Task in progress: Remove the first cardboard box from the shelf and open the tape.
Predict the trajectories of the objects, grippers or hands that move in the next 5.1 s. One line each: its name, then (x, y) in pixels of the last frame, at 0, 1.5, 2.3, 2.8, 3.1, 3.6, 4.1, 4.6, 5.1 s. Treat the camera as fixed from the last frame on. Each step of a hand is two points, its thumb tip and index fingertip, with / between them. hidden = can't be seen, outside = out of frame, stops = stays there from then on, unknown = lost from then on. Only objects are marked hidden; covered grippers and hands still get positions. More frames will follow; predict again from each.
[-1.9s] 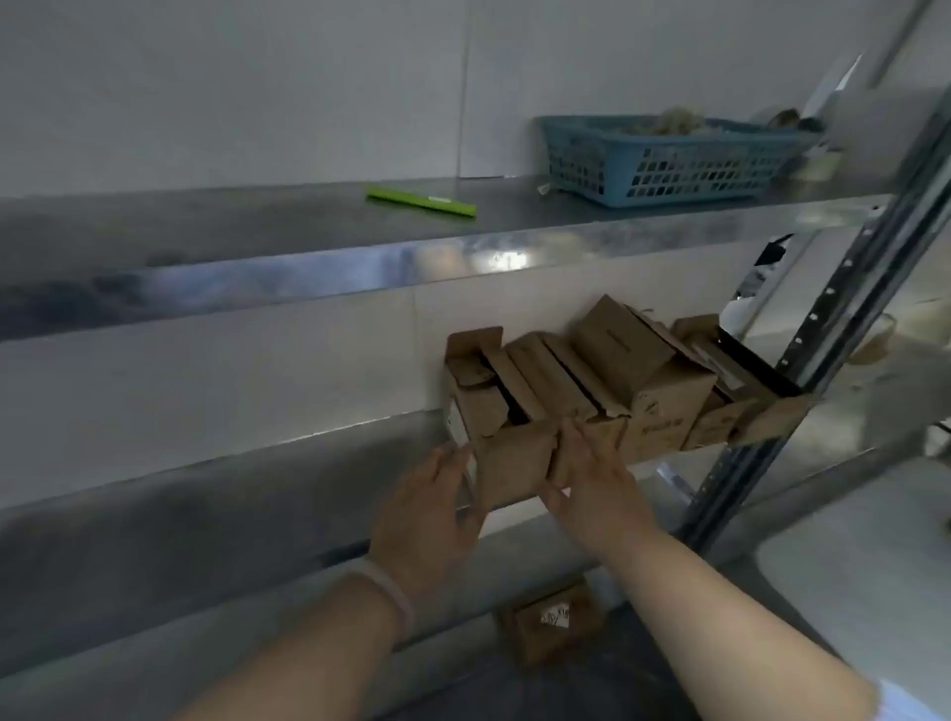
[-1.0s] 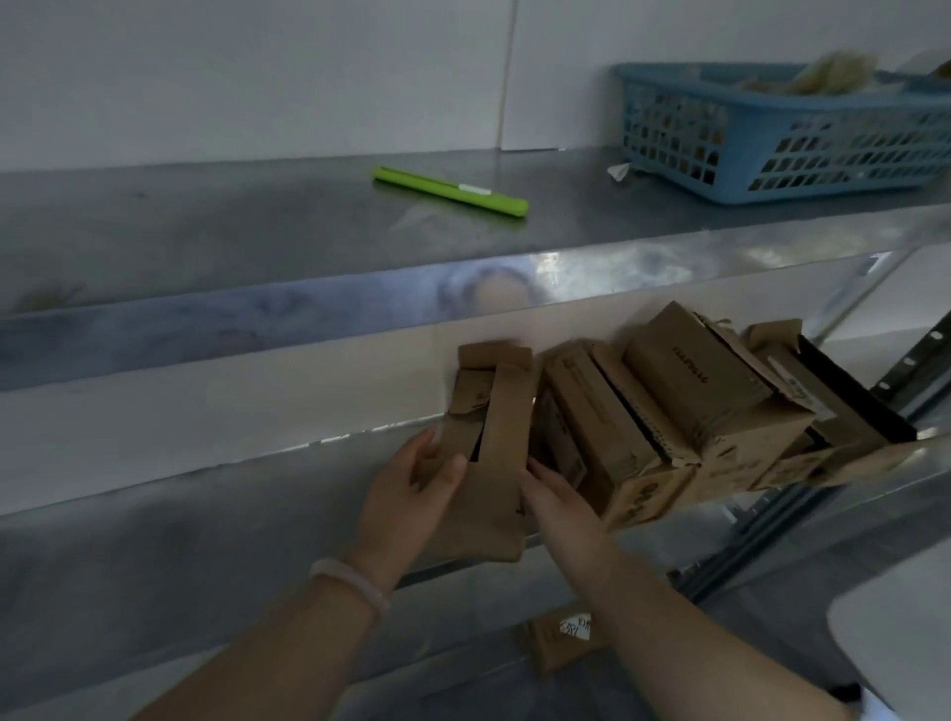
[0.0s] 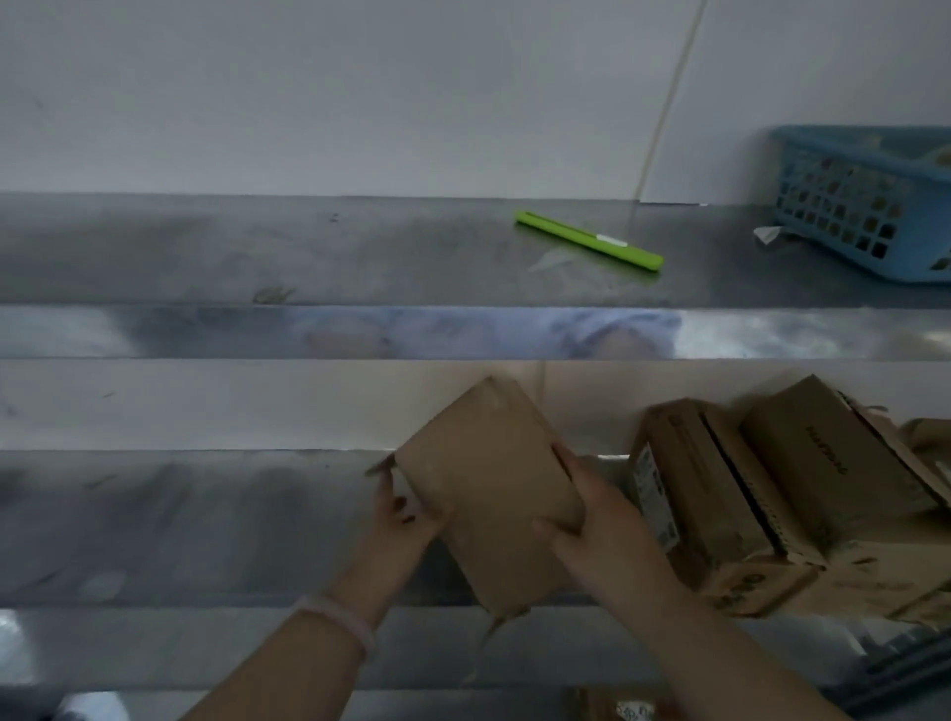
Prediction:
left hand: (458, 497)/(410, 463) (404, 521)/(402, 523) (404, 519)/(402, 527) (405, 523)/(405, 528) (407, 522)/(402, 521) (397, 517)/(401, 523) (481, 500)/(479, 481) (500, 499)/(492, 466) (500, 498)/(492, 465)
right hand: (531, 518)/(552, 433) (513, 552)/(475, 489) (497, 551)/(474, 488) (498, 556)/(475, 485) (496, 557)/(475, 486) (493, 556)/(475, 487) (523, 514)/(525, 463) (574, 529)/(576, 516) (575, 528)/(581, 531)

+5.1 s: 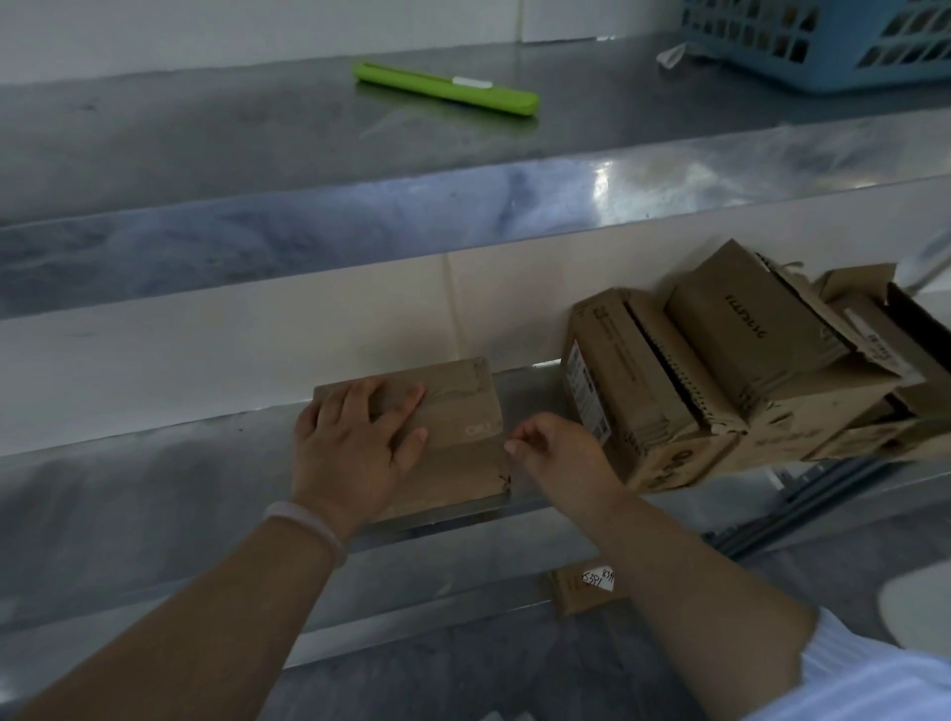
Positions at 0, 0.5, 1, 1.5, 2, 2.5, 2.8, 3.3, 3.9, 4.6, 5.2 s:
right hand: (506, 442)/(512, 444) (502, 428)/(504, 434) (506, 433)/(507, 443) (502, 437)/(507, 437) (501, 420)/(496, 429) (495, 425)/(491, 434) (500, 413)/(503, 420) (498, 409)/(496, 409) (498, 396)/(506, 399) (494, 393)/(488, 389) (515, 406)/(507, 398)

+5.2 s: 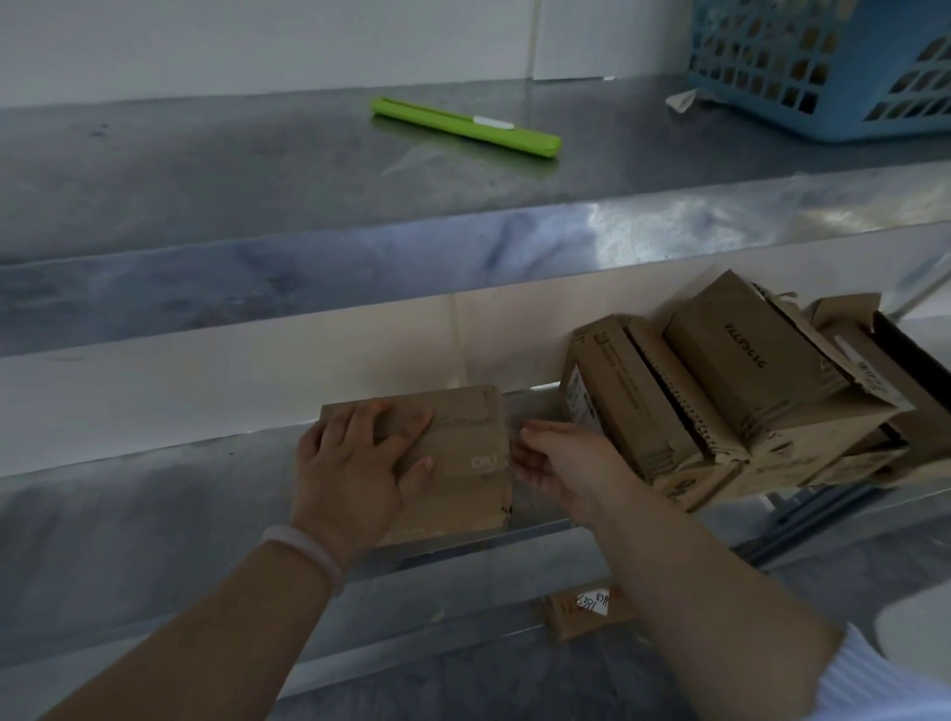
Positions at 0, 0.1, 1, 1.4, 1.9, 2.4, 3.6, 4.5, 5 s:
left hand: (425, 457)/(420, 422) (426, 456)/(421, 420) (429, 453)/(418, 421) (431, 448)/(420, 416) (430, 449)/(418, 417) (430, 449)/(419, 414) (436, 447)/(411, 401) (339, 496)/(338, 485) (330, 471)/(324, 448)
right hand: (518, 432)/(509, 424) (516, 450)/(502, 448) (517, 448)/(514, 453) (521, 448)/(515, 444) (509, 444)/(512, 449) (510, 450)/(510, 449) (508, 433)/(524, 399) (378, 484)/(378, 428) (381, 488)/(384, 438)

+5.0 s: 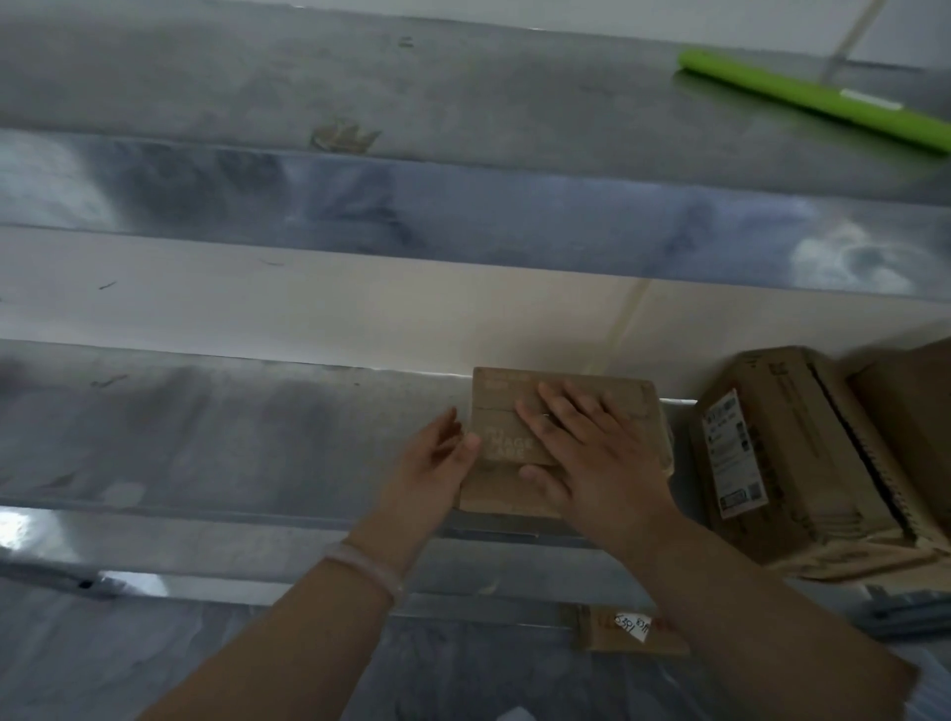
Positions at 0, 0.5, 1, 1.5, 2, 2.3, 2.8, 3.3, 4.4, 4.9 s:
small brown cardboard box: (565, 442) (566, 440) (556, 466) (569, 482) (584, 494) (551, 473) (539, 459) stops
left hand: (482, 431)/(472, 406) (501, 429)/(495, 396) (497, 431)/(490, 429) (506, 491)/(513, 501) (574, 543)/(605, 438) (595, 531)/(561, 416) (593, 498)/(542, 396) (583, 488)/(534, 400) (598, 487)/(544, 398) (587, 465)/(550, 372)
right hand: (524, 462)/(526, 412) (572, 423)/(622, 366) (546, 436)/(552, 396) (540, 485)/(572, 405) (613, 536)/(615, 432) (656, 460)/(667, 428) (627, 478)/(609, 472) (627, 450)/(610, 421) (627, 485)/(608, 465) (626, 457)/(611, 447)

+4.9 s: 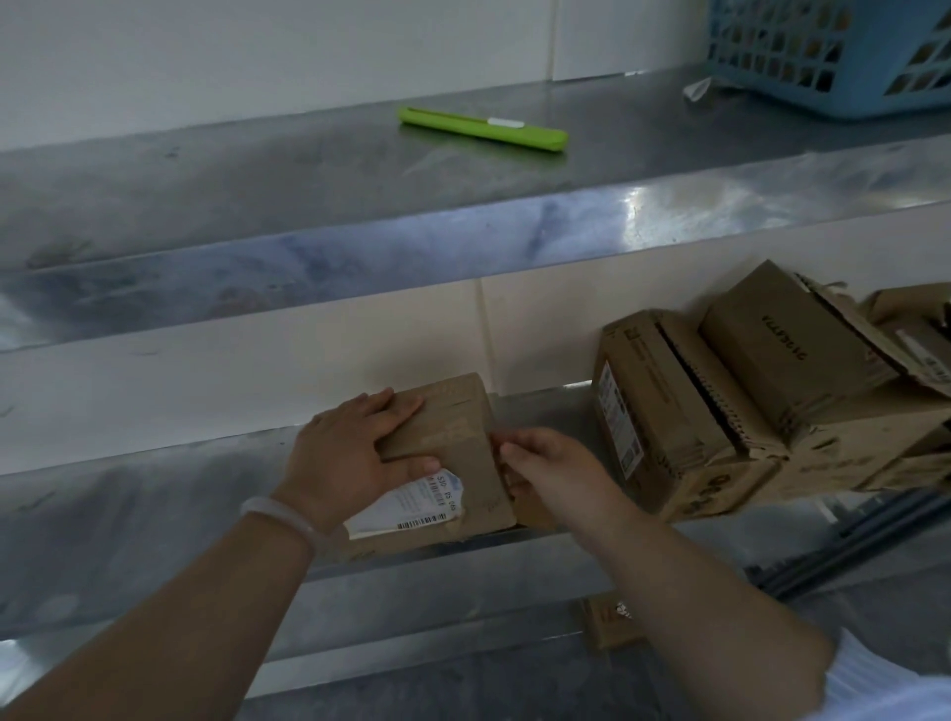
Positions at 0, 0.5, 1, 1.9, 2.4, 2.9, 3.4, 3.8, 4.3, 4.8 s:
left hand: (438, 461)/(422, 388) (458, 478)/(434, 395) (359, 472)/(321, 451) (327, 498)/(331, 513) (327, 520)/(331, 517) (325, 513)/(332, 526) (330, 519)/(330, 523) (321, 510)/(325, 514) (314, 508)/(320, 520) (322, 503)/(330, 515)
right hand: (502, 446)/(492, 440) (504, 441)/(501, 453) (487, 455)/(490, 399) (392, 517)/(389, 452) (389, 511)/(388, 445) (396, 514)/(386, 444) (389, 514)/(382, 442) (386, 508)/(379, 438) stops

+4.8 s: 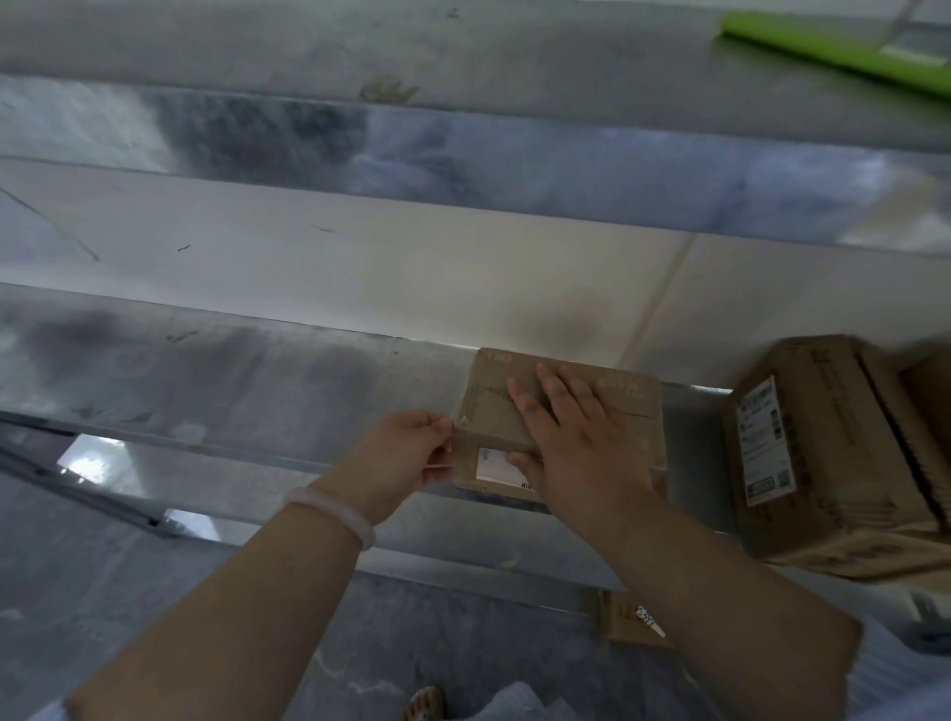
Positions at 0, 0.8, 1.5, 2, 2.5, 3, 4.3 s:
left hand: (447, 425)/(456, 439) (444, 431)/(451, 427) (448, 433)/(455, 439) (458, 412)/(459, 417) (457, 405)/(453, 415) (460, 384)/(470, 395) (478, 348)/(474, 371)

